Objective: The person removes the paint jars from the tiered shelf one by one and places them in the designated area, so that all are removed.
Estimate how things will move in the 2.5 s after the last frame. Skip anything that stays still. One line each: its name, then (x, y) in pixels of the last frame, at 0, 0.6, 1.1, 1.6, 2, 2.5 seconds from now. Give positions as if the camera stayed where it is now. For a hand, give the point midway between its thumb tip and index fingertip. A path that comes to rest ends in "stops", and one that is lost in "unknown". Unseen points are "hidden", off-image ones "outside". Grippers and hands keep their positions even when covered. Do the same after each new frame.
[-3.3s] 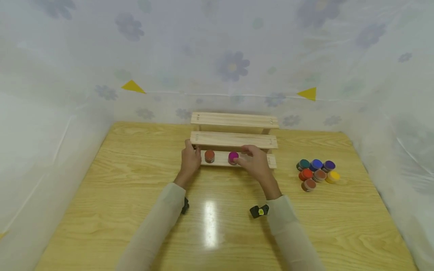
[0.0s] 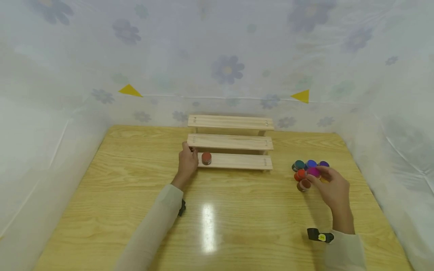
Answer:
magenta-lidded paint jar: (313, 173) (323, 183) (321, 186) (319, 186) (318, 188) hidden
right hand: (316, 171) (326, 182) (323, 185) (322, 185) (325, 178) (298, 156)

